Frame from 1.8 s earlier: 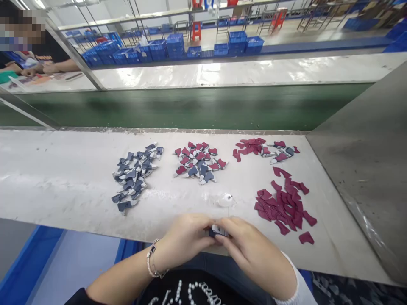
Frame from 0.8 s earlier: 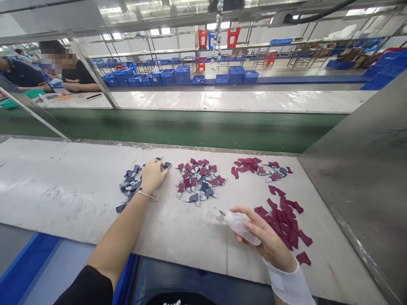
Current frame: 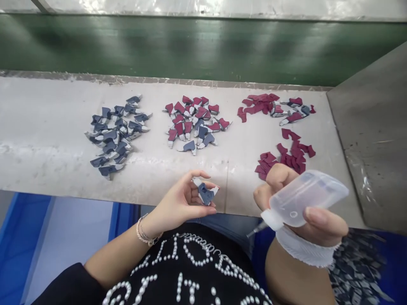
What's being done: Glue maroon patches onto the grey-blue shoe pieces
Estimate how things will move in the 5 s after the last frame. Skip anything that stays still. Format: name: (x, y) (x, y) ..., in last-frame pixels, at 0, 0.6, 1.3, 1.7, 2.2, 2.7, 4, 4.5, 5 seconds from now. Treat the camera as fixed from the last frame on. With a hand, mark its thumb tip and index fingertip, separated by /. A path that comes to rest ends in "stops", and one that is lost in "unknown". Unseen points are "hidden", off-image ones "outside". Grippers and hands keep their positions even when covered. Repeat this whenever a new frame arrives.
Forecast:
clear plastic glue bottle: (304, 198) (260, 227) hidden hidden (263, 250) (268, 258) (271, 263) (273, 266) (271, 258)
grey-blue shoe piece: (205, 192) (208, 203) (206, 209) (206, 208) (208, 210) (209, 209) (208, 207) (208, 208) (207, 202)
left hand: (215, 211)/(209, 180) (217, 222)/(210, 198) (218, 227)/(210, 202) (217, 230)/(209, 202) (215, 231)/(212, 204) (214, 229)/(212, 203) (214, 224)/(210, 201) (214, 225)/(211, 201) (213, 217)/(206, 194)
right hand: (305, 208)/(282, 197) (221, 225)/(235, 207) unknown

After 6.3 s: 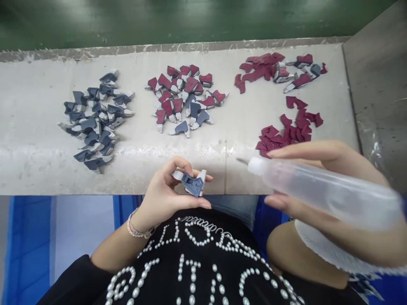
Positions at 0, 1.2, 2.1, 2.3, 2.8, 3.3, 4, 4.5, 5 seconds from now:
grey-blue shoe piece: (192, 183) (204, 177) (213, 175) (213, 176) (216, 186) (218, 191) (213, 195) (216, 199) (168, 104)
maroon patch: hidden (277, 130) (220, 179) (216, 180) (216, 191) (217, 196) (213, 187) hidden hidden
left hand: (209, 205)/(190, 178) (210, 187)/(199, 175) (220, 185)/(209, 176) (220, 189)/(210, 178) (222, 201)/(213, 188) (227, 206)/(217, 193) (218, 197)/(213, 193) (221, 211)/(208, 201) (176, 109)/(168, 104)

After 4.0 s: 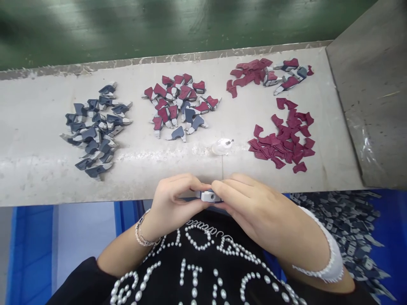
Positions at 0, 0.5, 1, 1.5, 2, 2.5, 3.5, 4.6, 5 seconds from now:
clear plastic glue bottle: (222, 146) (222, 146) (222, 146) (222, 145) (272, 181) (270, 199) (256, 211) (262, 228) (268, 233)
grey-blue shoe piece: (207, 197) (211, 199) (168, 118) (173, 109) (178, 99) (183, 89) stops
grey-blue shoe piece: (121, 108) (121, 108) (121, 108) (118, 105) (187, 163) (206, 183) (204, 189) (205, 191) (207, 193)
left hand: (214, 198)/(209, 195) (218, 212)/(205, 203) (171, 116)/(163, 112) (129, 104)/(124, 103) (194, 168)/(191, 152) (216, 198)/(207, 177) (216, 204)/(207, 182) (210, 206)/(206, 185) (212, 207)/(209, 186)
right hand: (222, 198)/(218, 208) (221, 205)/(213, 206) (240, 159)/(252, 165) (218, 151)/(213, 137) (264, 208)/(243, 159) (235, 202)/(239, 178) (218, 208)/(231, 196) (217, 222)/(238, 213) (218, 224)/(242, 218)

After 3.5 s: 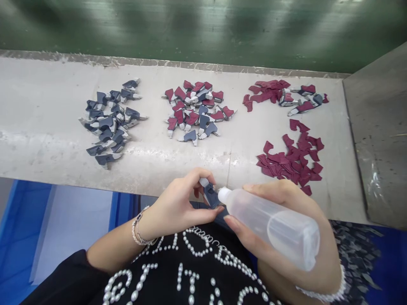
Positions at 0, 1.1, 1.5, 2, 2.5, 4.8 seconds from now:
clear plastic glue bottle: (270, 225) (274, 242) (279, 248) (282, 254) (285, 257) hidden
grey-blue shoe piece: (211, 194) (211, 196) (213, 199) (212, 200) (215, 204) (214, 210)
left hand: (221, 211)/(215, 187) (214, 213)/(214, 191) (215, 214)/(217, 192) (214, 214)/(217, 194) (213, 219)/(219, 198) (215, 223)/(218, 202)
right hand: (228, 215)/(246, 205) (225, 229)/(249, 223) (226, 231)/(253, 229) (225, 235)/(254, 234) (226, 239)/(259, 243) unknown

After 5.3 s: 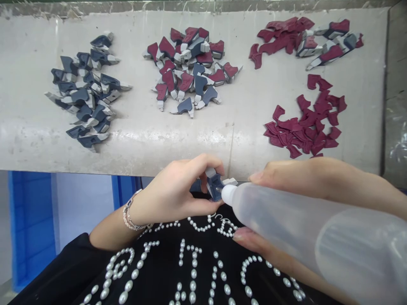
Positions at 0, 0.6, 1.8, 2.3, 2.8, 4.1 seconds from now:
clear plastic glue bottle: hidden (318, 248) hidden hidden hidden (232, 119)
grey-blue shoe piece: (216, 186) (216, 181) (214, 180) (212, 178) (193, 174) (206, 160)
left hand: (216, 199)/(221, 179) (221, 197)/(220, 174) (220, 194)/(218, 172) (223, 195)/(213, 169) (212, 203)/(190, 165) (213, 173)/(202, 157)

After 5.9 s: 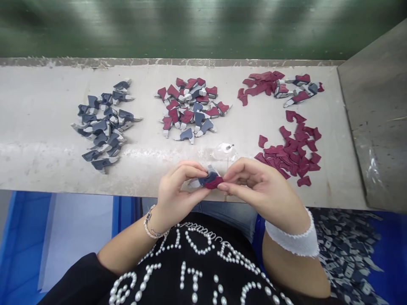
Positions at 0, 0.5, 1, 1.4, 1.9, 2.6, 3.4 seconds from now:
grey-blue shoe piece: (209, 179) (209, 179) (208, 187) (212, 193) (222, 204) (223, 209) (216, 199)
maroon patch: (214, 183) (213, 181) (209, 190) (212, 199) (216, 212) (218, 218) hidden
left hand: (213, 185)/(206, 177) (215, 191)/(210, 178) (214, 199)/(208, 186) (217, 207)/(211, 196) (221, 220)/(221, 208) (224, 226)/(225, 214) (215, 199)/(219, 190)
right hand: (217, 187)/(224, 181) (216, 183)/(224, 181) (216, 187)/(212, 184) (219, 192)/(219, 199) (219, 206)/(229, 214) (231, 211)/(232, 223) (223, 203)/(215, 203)

